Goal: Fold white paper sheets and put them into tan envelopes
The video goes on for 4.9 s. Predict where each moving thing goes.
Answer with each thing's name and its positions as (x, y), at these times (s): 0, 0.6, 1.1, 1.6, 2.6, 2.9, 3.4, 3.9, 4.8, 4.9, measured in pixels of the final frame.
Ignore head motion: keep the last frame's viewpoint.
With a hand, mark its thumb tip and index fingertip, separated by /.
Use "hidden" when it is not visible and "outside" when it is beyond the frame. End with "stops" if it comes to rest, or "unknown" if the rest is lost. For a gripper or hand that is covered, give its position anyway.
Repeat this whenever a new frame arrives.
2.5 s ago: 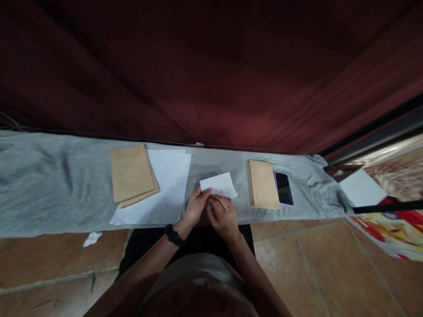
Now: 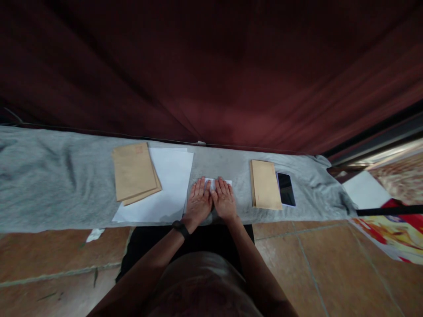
left hand: (209, 196)/(209, 182) (210, 197)/(205, 183) (217, 206)/(217, 191) (215, 213)/(211, 193) (209, 211)/(209, 194) (209, 211)/(208, 193) (212, 200)/(212, 186) (212, 201)/(214, 187) (212, 203)/(211, 188) (212, 203)/(209, 188)
right hand: (213, 193)/(215, 182) (221, 195)/(227, 182) (222, 196)/(228, 183) (223, 196)/(228, 183) (210, 208)/(212, 194) (215, 209)/(219, 193) (217, 209)/(220, 194) (218, 208)/(220, 194) (222, 196)/(227, 183) (224, 197)/(229, 184)

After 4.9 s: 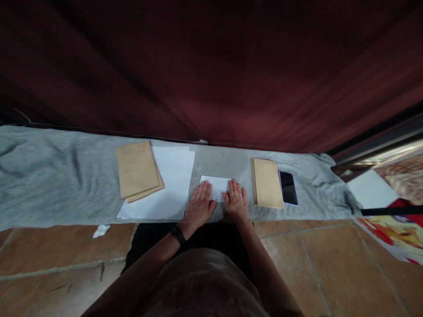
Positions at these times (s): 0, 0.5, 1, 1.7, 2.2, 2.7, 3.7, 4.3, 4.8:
left hand: (213, 201)/(211, 186) (205, 201)/(209, 191) (203, 200)/(211, 195) (206, 188)/(205, 191) (205, 186)/(206, 189) (205, 187)/(204, 188) (216, 193)/(216, 185) (221, 199)/(213, 183) (215, 199)/(215, 184)
right hand: (225, 195)/(230, 182) (229, 197)/(232, 185) (224, 202)/(223, 191) (231, 186)/(230, 181) (218, 194)/(219, 182) (214, 198)/(216, 185) (224, 199)/(232, 185) (224, 199)/(232, 186) (218, 199)/(221, 186)

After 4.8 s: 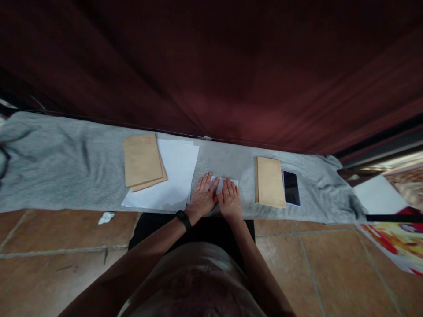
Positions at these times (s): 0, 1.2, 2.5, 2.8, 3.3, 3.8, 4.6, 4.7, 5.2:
right hand: (220, 194)/(224, 182) (228, 196)/(233, 184) (215, 195)/(216, 183) (223, 195)/(225, 183) (223, 195)/(227, 183) (223, 195)/(227, 183) (216, 192)/(216, 181) (218, 192)/(218, 181) (232, 196)/(236, 184)

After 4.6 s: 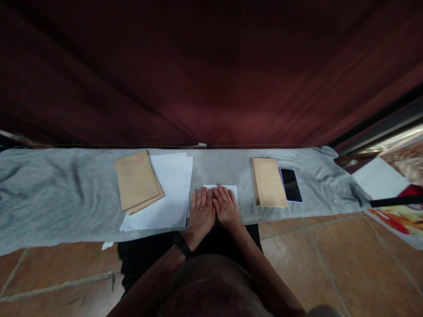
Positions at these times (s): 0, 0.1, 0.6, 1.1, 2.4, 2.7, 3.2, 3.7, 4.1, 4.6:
folded white paper sheet: (220, 196) (219, 196) (217, 197) (208, 201) (205, 201) (207, 201) (213, 202) (217, 201) (219, 201) (220, 203)
left hand: (210, 206)/(212, 191) (213, 205)/(215, 190) (216, 209)/(212, 192) (208, 213)/(207, 199) (222, 216)/(215, 196) (221, 216)/(213, 196) (217, 213)/(210, 195) (210, 207)/(210, 196) (205, 192)/(210, 185) (204, 188)/(209, 189)
right hand: (215, 201)/(214, 190) (217, 201)/(216, 190) (232, 203)/(234, 189) (220, 209)/(219, 195) (218, 210)/(217, 195) (225, 207)/(228, 192) (231, 205)/(235, 191) (234, 203)/(235, 190) (232, 193)/(229, 184) (233, 188)/(229, 187)

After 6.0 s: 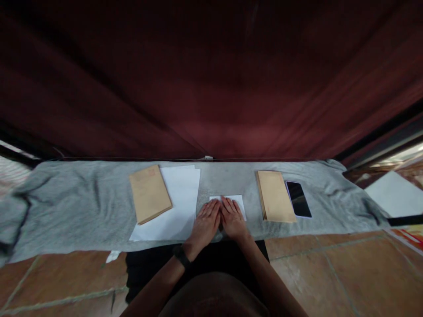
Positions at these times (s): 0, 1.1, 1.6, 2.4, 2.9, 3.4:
folded white paper sheet: (227, 208) (215, 212) stops
tan envelope: (150, 193) (151, 194) (137, 194) (207, 201) (210, 202) (218, 199)
left hand: (217, 218)/(220, 205) (150, 203)/(128, 200) (138, 203)/(130, 206) (211, 208)/(208, 203) (214, 208)/(213, 201) (227, 228)/(223, 212)
right hand: (223, 215)/(217, 203) (224, 216)/(231, 200) (225, 215)/(232, 200) (234, 210)/(229, 206) (228, 214)/(225, 212) (234, 208)/(232, 205)

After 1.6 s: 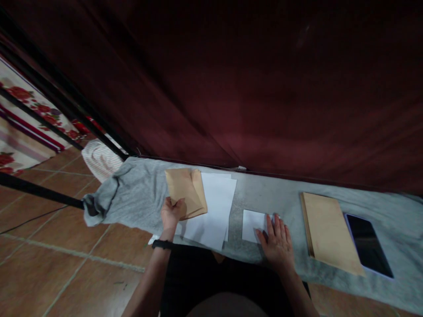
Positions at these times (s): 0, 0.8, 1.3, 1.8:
tan envelope: (183, 191) (243, 212) (247, 213) (255, 213)
left hand: (183, 199)/(177, 199) (248, 220)/(243, 214) (252, 222)/(249, 214) (263, 248)/(260, 228)
right hand: (259, 232)/(269, 217) (273, 230)/(265, 224) (266, 232)/(261, 228) (274, 228)/(271, 224)

